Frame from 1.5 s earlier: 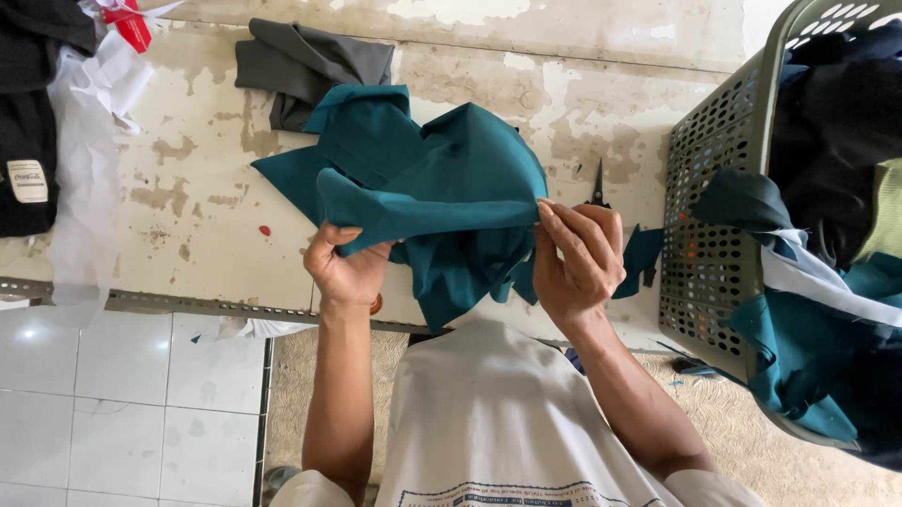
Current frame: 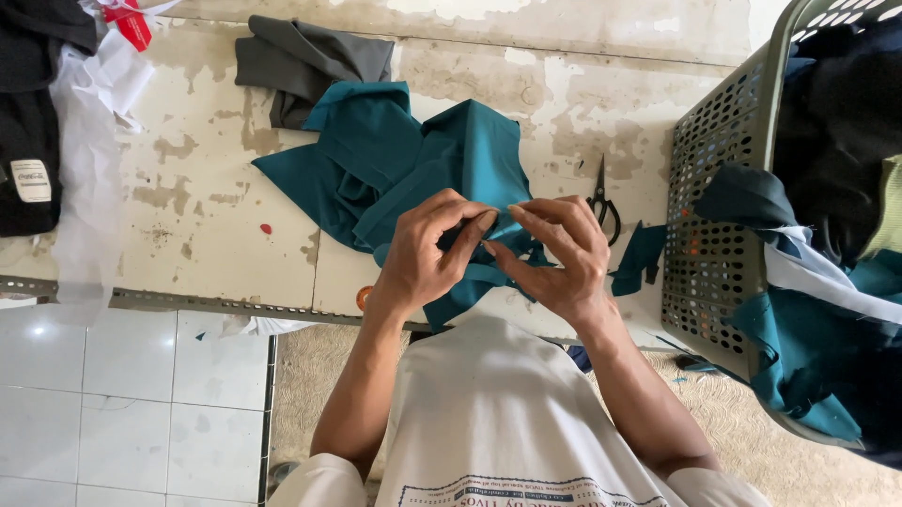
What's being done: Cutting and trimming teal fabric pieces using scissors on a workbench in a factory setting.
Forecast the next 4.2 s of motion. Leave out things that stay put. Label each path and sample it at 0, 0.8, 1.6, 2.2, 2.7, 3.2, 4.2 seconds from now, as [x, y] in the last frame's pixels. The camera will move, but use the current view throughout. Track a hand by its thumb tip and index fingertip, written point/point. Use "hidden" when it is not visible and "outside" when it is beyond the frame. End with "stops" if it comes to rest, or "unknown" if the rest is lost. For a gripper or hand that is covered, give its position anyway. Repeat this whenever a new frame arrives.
teal fabric piece: [458, 190] [465, 203] [465, 199] [468, 198] [475, 200] stops
left hand: [490, 216]/[496, 219] [489, 263]/[485, 232] [494, 244]/[481, 266] [482, 208]/[478, 234] [505, 226]/[483, 221] [518, 227]/[483, 211] [519, 238]/[494, 202]
right hand: [491, 236]/[511, 208] [543, 236]/[524, 226] [503, 253]/[496, 248] [527, 218]/[520, 223] [562, 199]/[552, 200] [519, 231]/[533, 192] [561, 202]/[574, 196]

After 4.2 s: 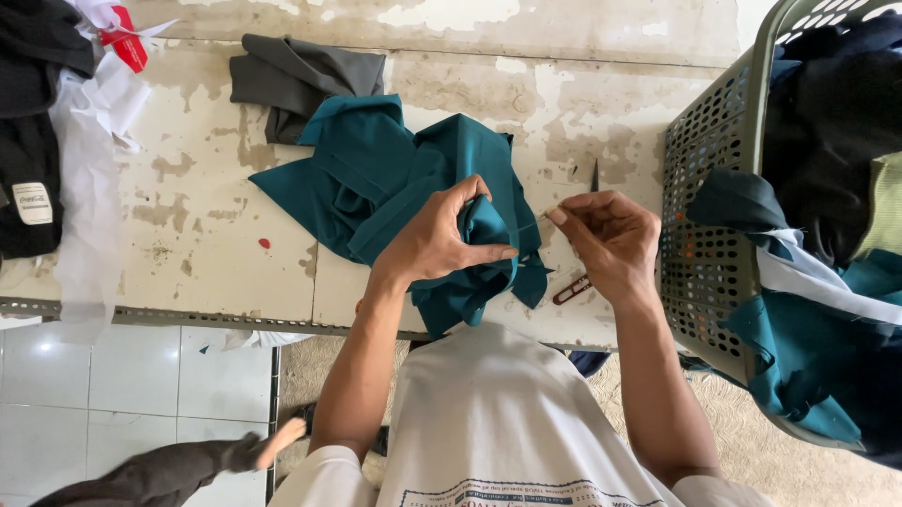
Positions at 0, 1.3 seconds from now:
black-handled scissors: [595, 183] [587, 211]
right hand: [551, 212]/[565, 206] [563, 228]/[576, 231]

